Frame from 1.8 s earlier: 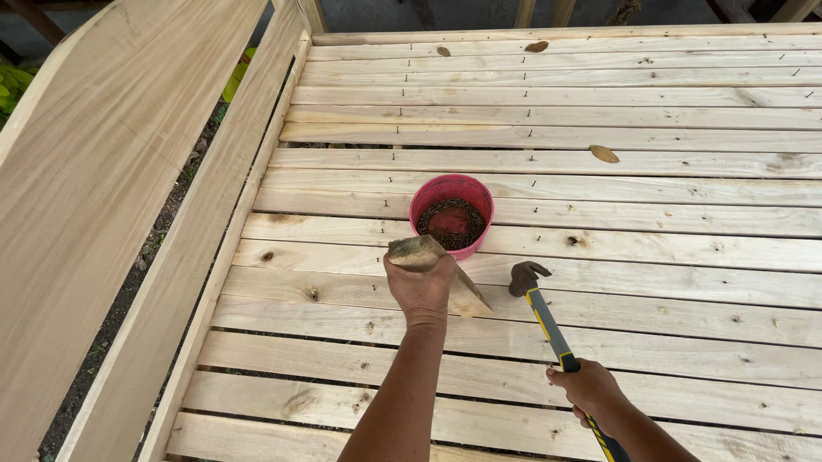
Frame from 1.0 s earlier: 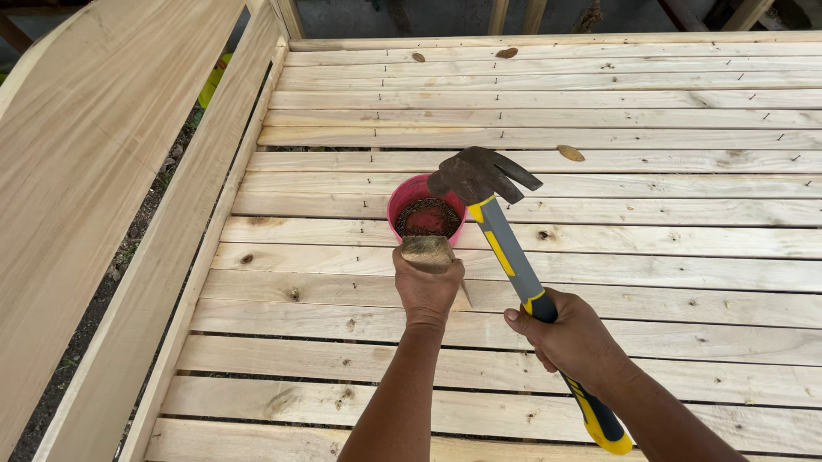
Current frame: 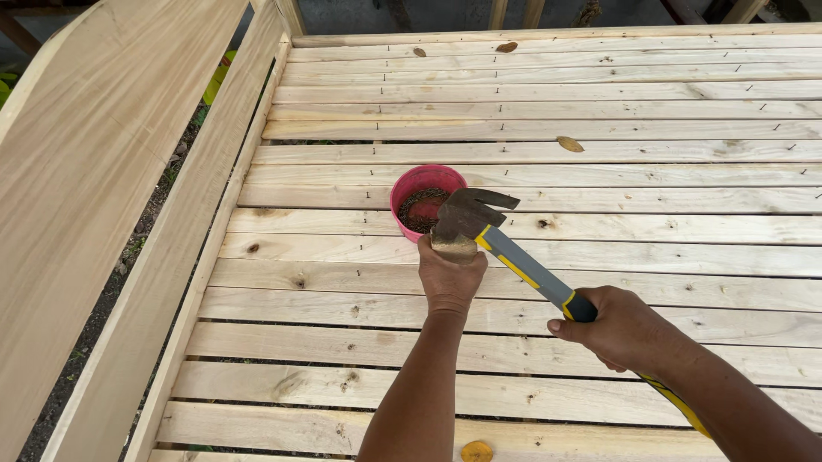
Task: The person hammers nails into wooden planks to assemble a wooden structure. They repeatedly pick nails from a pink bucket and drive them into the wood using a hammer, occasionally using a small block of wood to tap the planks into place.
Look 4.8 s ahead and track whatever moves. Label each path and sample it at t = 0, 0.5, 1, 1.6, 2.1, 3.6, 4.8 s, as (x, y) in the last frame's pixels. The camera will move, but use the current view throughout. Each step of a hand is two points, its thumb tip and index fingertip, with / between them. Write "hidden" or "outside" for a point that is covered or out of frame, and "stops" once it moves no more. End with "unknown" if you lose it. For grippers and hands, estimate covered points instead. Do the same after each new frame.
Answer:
claw hammer with yellow and grey handle: (560, 295) (564, 302) (570, 305) (578, 286) (563, 317) (580, 315) (571, 336)
small flat wooden block: (453, 253) (456, 254) (457, 254) (458, 254) (465, 258) (465, 235) (467, 236)
left hand: (479, 250)/(441, 231) (482, 257)/(447, 237) (483, 260)/(449, 241) (483, 262)/(447, 242) (482, 265)/(435, 224) (475, 253)/(446, 206) (475, 254)/(445, 208)
right hand: (542, 324)/(576, 338) (548, 334)/(577, 345) (557, 336)/(588, 350) (557, 326)/(587, 341) (545, 347)/(573, 361) (558, 339)/(571, 355) (558, 352)/(577, 366)

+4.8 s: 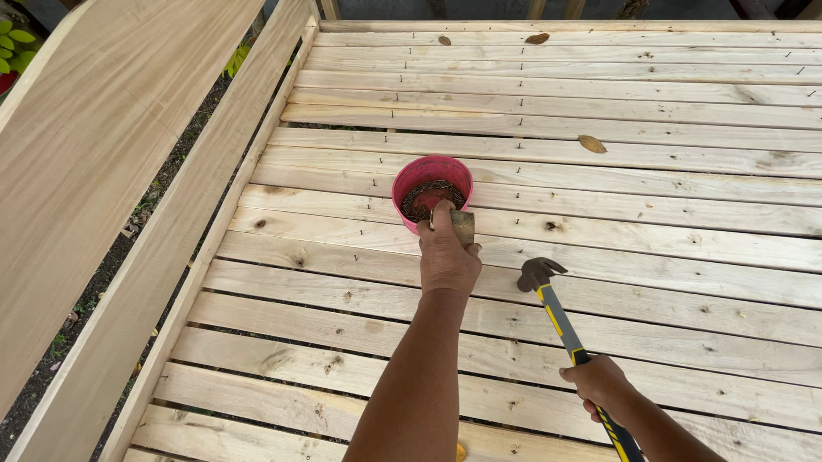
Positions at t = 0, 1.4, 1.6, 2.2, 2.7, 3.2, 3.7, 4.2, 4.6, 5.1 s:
claw hammer with yellow and grey handle: (574, 346) (562, 341) (554, 321) (541, 286) (525, 287) (547, 295) (563, 305) (573, 330) (568, 342) (567, 343)
small flat wooden block: (462, 231) (503, 229) (443, 276) (435, 279) stops
small metal nail: hidden hidden hidden hidden hidden hidden hidden (499, 247) (504, 284) (506, 288)
left hand: (476, 251)/(449, 201) (513, 242)/(504, 206) (520, 251)/(514, 217) (450, 239)/(452, 231) (443, 239)/(443, 242) (438, 239)/(437, 231) (436, 225)/(443, 220) (503, 252)/(502, 250) (509, 285)/(508, 283) (504, 285)/(505, 283)
right hand: (558, 362)/(577, 378) (547, 364)/(566, 378) (534, 342)/(553, 356) (520, 303)/(541, 320) (505, 301)/(524, 316) (523, 309)/(543, 327) (541, 322)/(559, 341) (553, 347)/(574, 366) (552, 359)/(572, 378) (550, 358)/(570, 377)

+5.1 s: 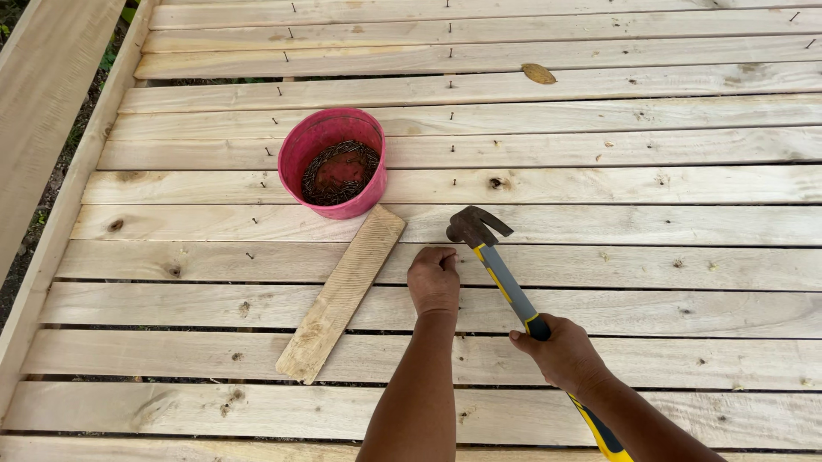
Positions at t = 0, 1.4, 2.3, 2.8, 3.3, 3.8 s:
claw hammer with yellow and grey handle: (527, 314) (540, 329) (544, 314) (547, 328) (544, 331) (555, 334)
left hand: (453, 256)/(454, 254) (460, 259)/(456, 262) (440, 267)/(441, 268) (437, 271)/(441, 271) (433, 277)/(438, 272) (434, 277)/(438, 271)
right hand: (509, 333)/(532, 352) (523, 351)/(547, 368) (522, 340)/(549, 356) (522, 346)/(540, 360) (532, 356)/(551, 366) (541, 357)/(562, 367)

